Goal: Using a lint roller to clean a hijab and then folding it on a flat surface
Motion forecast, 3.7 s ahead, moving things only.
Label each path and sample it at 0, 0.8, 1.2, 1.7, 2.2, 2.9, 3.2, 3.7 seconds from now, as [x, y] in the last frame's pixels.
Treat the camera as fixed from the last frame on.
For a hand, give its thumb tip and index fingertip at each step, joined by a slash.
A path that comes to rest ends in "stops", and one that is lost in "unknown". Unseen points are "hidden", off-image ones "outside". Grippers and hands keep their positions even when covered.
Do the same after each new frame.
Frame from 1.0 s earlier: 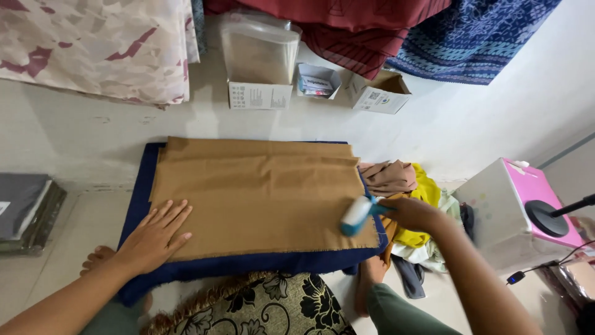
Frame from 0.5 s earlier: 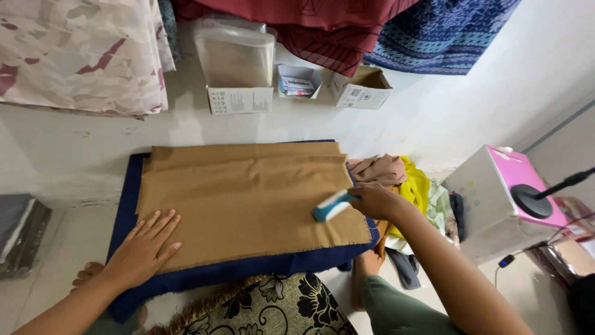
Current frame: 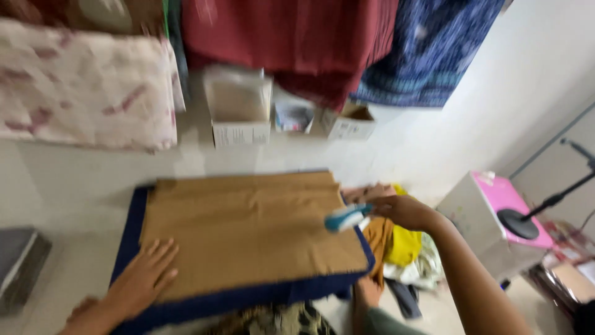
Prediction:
blue-handled lint roller: [350, 218] [361, 124] stops
tan hijab: [249, 234] [249, 234] [249, 234] [254, 225] [253, 228] [249, 199] [245, 198] [247, 210]
left hand: [176, 273]/[178, 246] [172, 310]/[173, 282] [167, 292]/[165, 288] [160, 261]/[153, 270] [165, 291]/[148, 282] [162, 194]/[152, 195] [167, 196]/[159, 197] [154, 200]/[144, 197]
right hand: [373, 210]/[365, 206] [394, 124]/[389, 125] [317, 269]/[317, 243] [318, 277]/[316, 264] [336, 258]/[337, 253] [328, 186]/[329, 183] [321, 191]/[324, 185] [342, 196]/[339, 194]

